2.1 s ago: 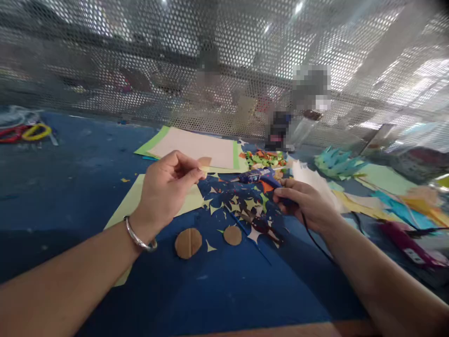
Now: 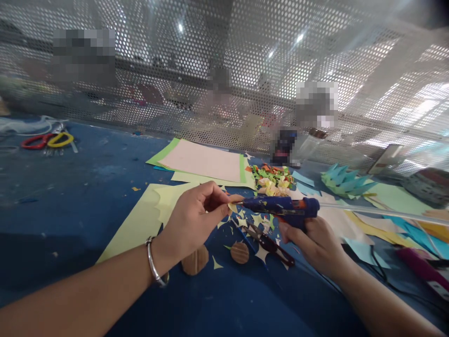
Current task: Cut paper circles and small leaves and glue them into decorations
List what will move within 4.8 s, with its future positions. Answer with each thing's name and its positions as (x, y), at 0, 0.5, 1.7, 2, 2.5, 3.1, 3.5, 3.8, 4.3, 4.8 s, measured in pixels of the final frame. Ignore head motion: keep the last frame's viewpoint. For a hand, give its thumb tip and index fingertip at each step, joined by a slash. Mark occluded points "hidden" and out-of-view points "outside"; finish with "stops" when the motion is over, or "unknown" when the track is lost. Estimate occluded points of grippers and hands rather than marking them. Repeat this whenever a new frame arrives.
blue hot glue gun: (284, 207) (285, 208) (287, 207) (287, 205) (270, 201) (261, 206) (254, 208) stops
small peach paper petal: (235, 200) (234, 200) (232, 201) (235, 200) (233, 202) (238, 210) (244, 226) (246, 228) (248, 230) (252, 232)
left hand: (232, 206)/(225, 209) (236, 204)/(230, 194) (232, 201)/(231, 200) (234, 202)/(231, 199) (237, 207)/(231, 204) (244, 216)/(237, 211) (252, 229)/(246, 225) (258, 231)/(249, 228) (259, 233)/(249, 232) (259, 242)/(252, 242)
right hand: (281, 221)/(289, 241) (281, 222)/(289, 240) (281, 221)/(292, 239) (281, 219)/(292, 238) (270, 209)/(280, 222) (273, 211)/(274, 210) (258, 232)/(253, 228) (258, 233)/(253, 236) (258, 235)/(254, 237) (258, 236)/(260, 242)

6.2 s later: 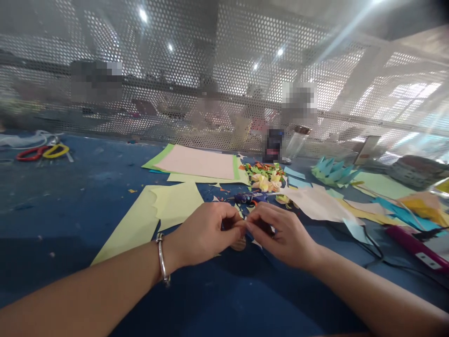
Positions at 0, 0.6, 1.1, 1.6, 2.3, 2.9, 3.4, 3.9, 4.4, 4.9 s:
small peach paper petal: (244, 221) (241, 212) (237, 203) (238, 200) (242, 203) (246, 204) (247, 204) (246, 205) (236, 204) (233, 196)
left hand: (245, 230)/(239, 238) (243, 211)/(237, 223) (233, 196)/(233, 199) (235, 194)/(228, 192) (242, 200)/(240, 203) (249, 211)/(244, 205) (251, 212)/(245, 206) (250, 209)/(245, 205) (244, 206)/(238, 202) (233, 196)/(230, 197)
right hand: (250, 227)/(251, 233) (245, 214)/(247, 221) (245, 209)/(245, 212) (246, 212)/(245, 212) (252, 210)/(250, 213) (255, 208)/(253, 212) (255, 209)/(253, 213) (255, 209)/(254, 214) (251, 211)/(250, 214) (260, 200)/(258, 205)

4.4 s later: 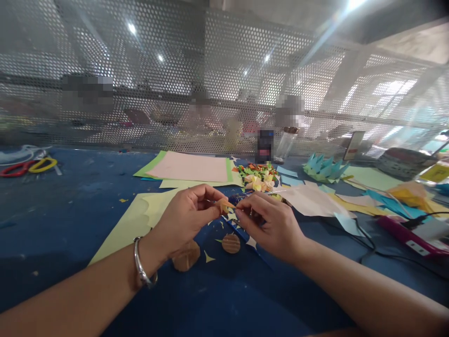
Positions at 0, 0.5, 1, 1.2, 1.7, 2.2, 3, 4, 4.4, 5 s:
blue hot glue gun: (235, 199) (235, 199) (247, 200) (247, 200) (249, 189) (258, 175) (252, 190) stops
small peach paper petal: (225, 206) (222, 198) (214, 188) (213, 188) (203, 179) (212, 195) (215, 205) stops
left hand: (232, 207)/(227, 204) (222, 198)/(220, 200) (213, 189)/(209, 189) (213, 188)/(208, 189) (200, 180)/(200, 180) (211, 193)/(208, 193) (215, 202)/(211, 205) (217, 206)/(209, 207) stops
right hand: (241, 212)/(240, 215) (250, 201)/(248, 206) (257, 206)/(267, 212) (258, 209)/(267, 211) (256, 194)/(263, 198) (258, 194)/(271, 196) (254, 208)/(270, 219) stops

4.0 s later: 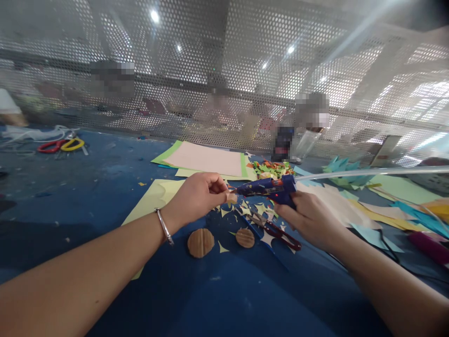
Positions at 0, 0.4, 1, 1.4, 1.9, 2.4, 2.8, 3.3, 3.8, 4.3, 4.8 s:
blue hot glue gun: (271, 188) (270, 189) (271, 187) (275, 180) (268, 188) (255, 190) stops
small peach paper petal: (232, 198) (232, 198) (231, 199) (232, 199) (237, 195) (241, 195) (245, 200) (247, 200) (246, 198) (249, 199) (251, 203)
left hand: (236, 197)/(227, 197) (236, 197)/(227, 197) (234, 198)/(227, 199) (235, 198)/(228, 199) (235, 192)/(233, 196) (241, 193)/(235, 198) (251, 202)/(241, 206) (253, 205)/(243, 206) (253, 201)/(243, 208) (251, 199)/(244, 203) (234, 177)/(223, 193)
right hand: (276, 204)/(290, 217) (277, 204)/(290, 217) (277, 203)/(289, 215) (276, 199)/(290, 208) (269, 196)/(277, 204) (255, 204)/(258, 204) (256, 206)/(255, 214) (256, 205)/(257, 216) (254, 204)/(256, 216) (255, 204)/(260, 217) (257, 206)/(265, 220)

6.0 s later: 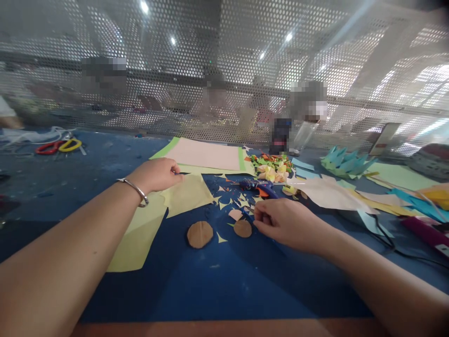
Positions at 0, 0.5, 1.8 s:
larger cardboard circle: (200, 234) (200, 234) (251, 209)
left hand: (188, 177)/(179, 177) (194, 184)/(179, 178) (193, 157)/(190, 154)
right hand: (263, 224)/(264, 228) (270, 218)/(272, 222) (253, 207)/(264, 216)

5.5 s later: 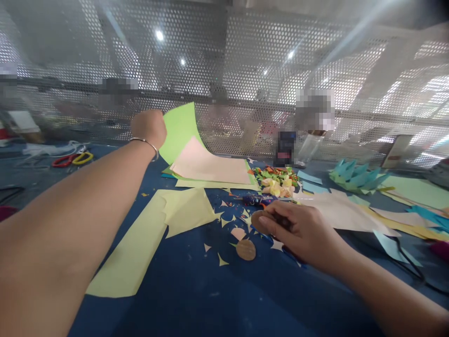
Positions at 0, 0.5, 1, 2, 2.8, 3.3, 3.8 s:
bright green paper sheet: (179, 129) (191, 117) (218, 168) (213, 169) (175, 157) (139, 150) (139, 150)
bright green paper sheet: hidden (173, 166) (177, 161) (184, 151) (167, 112) (212, 130) (297, 165)
left hand: (162, 123)/(162, 124) (173, 120)/(170, 122) (184, 150)/(184, 154) (182, 145)/(178, 132) (165, 90)/(173, 91) (202, 99)/(199, 95) (247, 52)/(240, 51)
right hand: (262, 218)/(275, 230) (260, 221)/(278, 232) (264, 220)/(278, 232) (260, 221)/(276, 233) (262, 221)/(275, 233) (267, 212)/(275, 224) (290, 190)/(270, 195)

